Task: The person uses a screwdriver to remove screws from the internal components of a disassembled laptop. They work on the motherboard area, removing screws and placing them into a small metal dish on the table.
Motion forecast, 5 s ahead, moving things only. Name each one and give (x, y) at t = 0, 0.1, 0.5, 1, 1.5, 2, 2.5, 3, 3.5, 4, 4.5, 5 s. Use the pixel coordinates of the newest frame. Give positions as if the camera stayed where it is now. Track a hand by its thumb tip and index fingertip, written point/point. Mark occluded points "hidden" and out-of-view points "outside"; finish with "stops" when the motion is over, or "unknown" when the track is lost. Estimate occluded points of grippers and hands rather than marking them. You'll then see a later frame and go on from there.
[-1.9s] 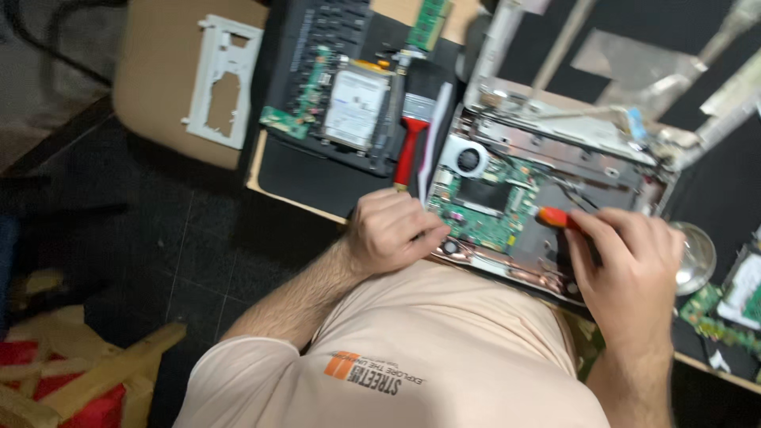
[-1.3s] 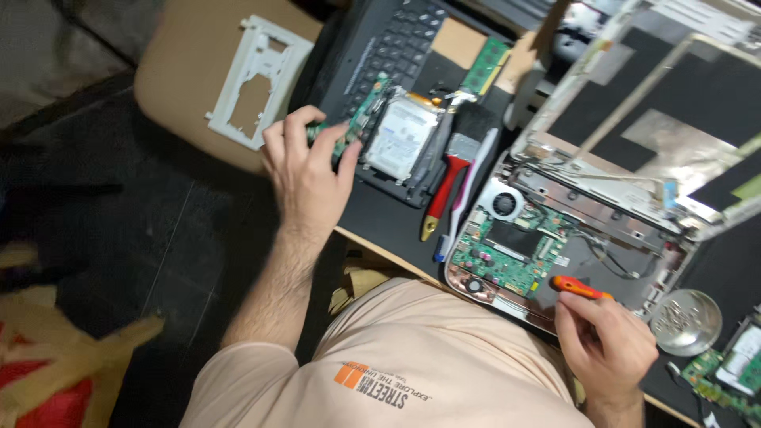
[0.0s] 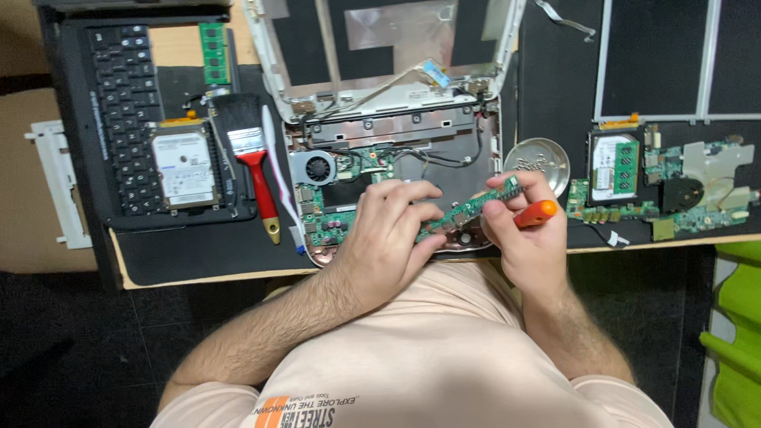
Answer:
red and orange screwdriver: (533, 215) (544, 211) (536, 201) (525, 238) (518, 258) (525, 259) (515, 263) (522, 255) (524, 242) (504, 242) (493, 239) (515, 239)
narrow L-shaped green circuit board: (466, 212) (471, 213) (462, 185) (475, 174) (489, 165) (488, 167) (481, 175) (487, 177) (480, 179) stops
left hand: (447, 236)/(441, 212) (454, 242)/(452, 213) (443, 222)/(447, 206) (469, 214)/(464, 196) (478, 207)/(482, 186) (480, 210)/(482, 187) (463, 214)/(472, 191) (449, 203)/(465, 176) (436, 214)/(438, 197) (441, 211)/(440, 198) (441, 208)/(442, 201) (439, 210)/(444, 206)
right hand: (489, 203)/(491, 182) (495, 195)/(501, 167) (489, 189)/(512, 159) (497, 215)/(497, 213) (500, 224)/(499, 222) (496, 224)/(499, 224) (484, 230)/(487, 233) (495, 235)/(496, 240) (497, 232)/(515, 235) (477, 234)/(491, 236) (468, 237)/(483, 235) (494, 239)/(521, 226)

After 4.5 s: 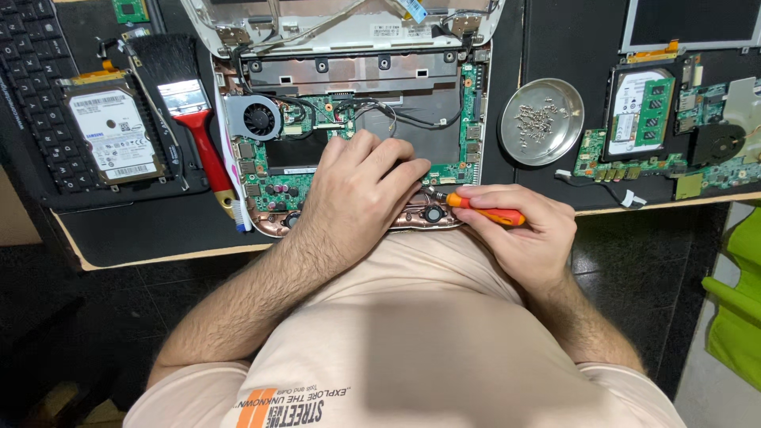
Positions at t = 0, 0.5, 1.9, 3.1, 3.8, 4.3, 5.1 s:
red and orange screwdriver: (483, 209) (509, 210) (479, 222) (530, 221) (602, 174) (576, 167) (569, 163)
right hand: (454, 208)/(471, 205) (485, 209)/(516, 195) (463, 231)/(474, 239) (526, 243)/(554, 232) (566, 160)/(652, 170) (546, 151)/(594, 163) (542, 147)/(586, 158)

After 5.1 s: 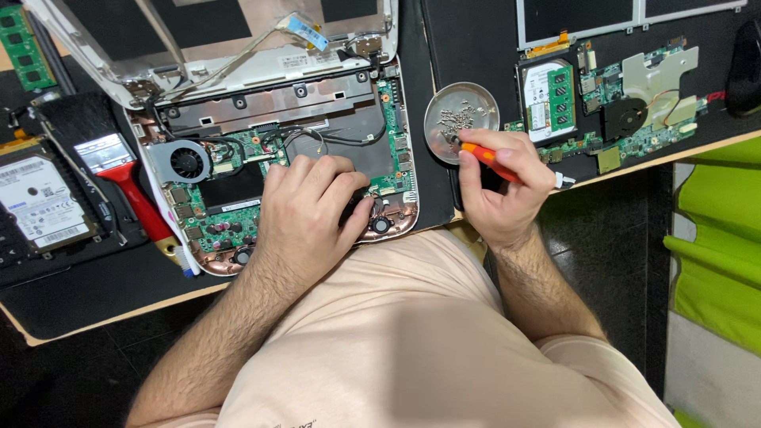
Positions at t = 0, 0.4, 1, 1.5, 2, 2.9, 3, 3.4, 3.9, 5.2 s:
red and orange screwdriver: (485, 158) (503, 156) (514, 151) (446, 187) (427, 196) (425, 187) (426, 185) (425, 182) (424, 179) (427, 193)
right hand: (461, 146)/(498, 152) (475, 151)/(527, 151) (485, 147)/(538, 143) (416, 199)/(463, 171) (397, 205)/(440, 183) (399, 195)/(435, 163) (399, 194)/(434, 162) (398, 192)/(432, 158) (400, 192)/(431, 152) (400, 197)/(440, 172)

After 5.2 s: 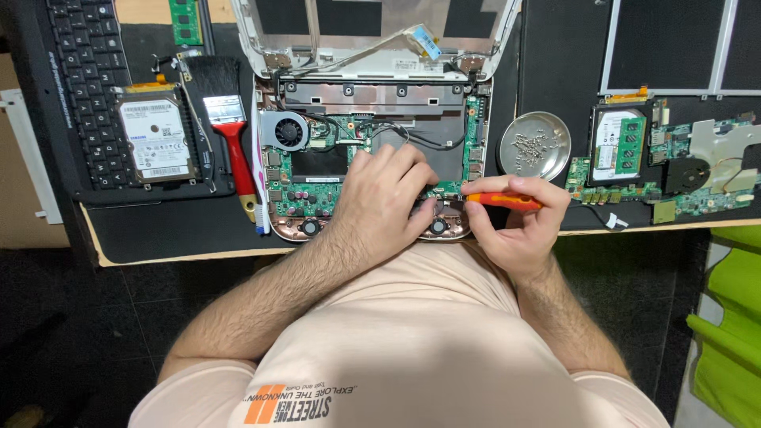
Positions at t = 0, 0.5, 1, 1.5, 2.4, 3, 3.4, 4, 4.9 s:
red and orange screwdriver: (497, 200) (492, 201) (487, 204) hidden hidden hidden (454, 198) hidden hidden
right hand: (469, 200)/(515, 182) (462, 200)/(502, 186) (458, 203)/(495, 191) (445, 208)/(448, 210) (457, 214)/(462, 221) (432, 211)/(472, 208) (449, 205)/(485, 209) (469, 209)/(474, 219) (477, 209)/(470, 216)

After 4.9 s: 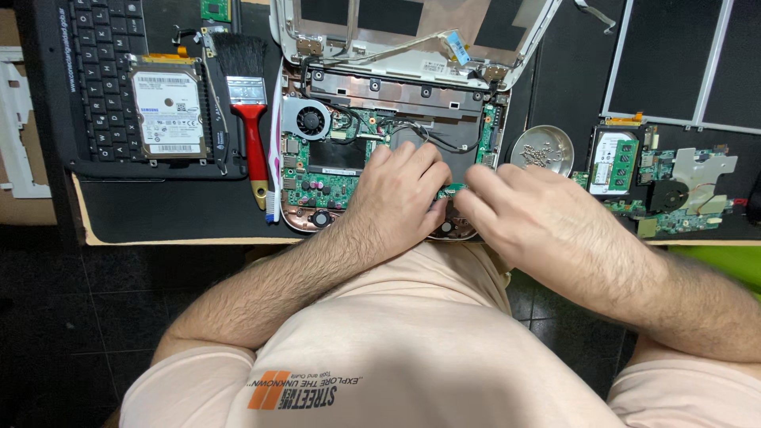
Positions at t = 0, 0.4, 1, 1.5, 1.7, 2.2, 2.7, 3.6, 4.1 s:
left hand: (443, 200)/(438, 182) (443, 199)/(437, 183) (445, 200)/(437, 183) (444, 201)/(438, 182) (443, 200)/(438, 183) (443, 200)/(438, 182) (444, 199)/(438, 182) (456, 192)/(445, 196) (457, 192)/(444, 204)
right hand: (494, 210)/(488, 216) (490, 204)/(494, 216) (493, 212)/(488, 220) (486, 213)/(488, 224) (494, 211)/(493, 219) (491, 210)/(490, 219) (479, 215)/(480, 221) (495, 221)/(504, 224) (497, 220)/(507, 221)

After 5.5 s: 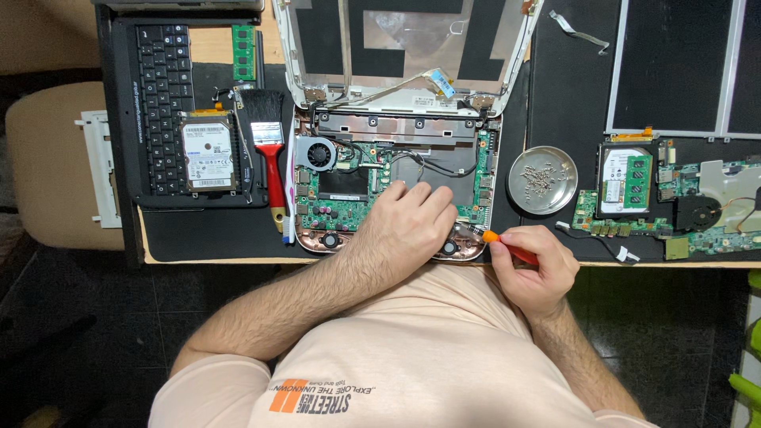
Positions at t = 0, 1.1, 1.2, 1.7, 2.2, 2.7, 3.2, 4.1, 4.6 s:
left hand: (444, 214)/(442, 215) (414, 202)/(412, 200) (421, 217)/(415, 212) (430, 219)/(420, 218) (437, 216)/(429, 218) (453, 212)/(446, 211) (455, 209)/(452, 212) (448, 211)/(447, 205) (452, 205)/(444, 198)

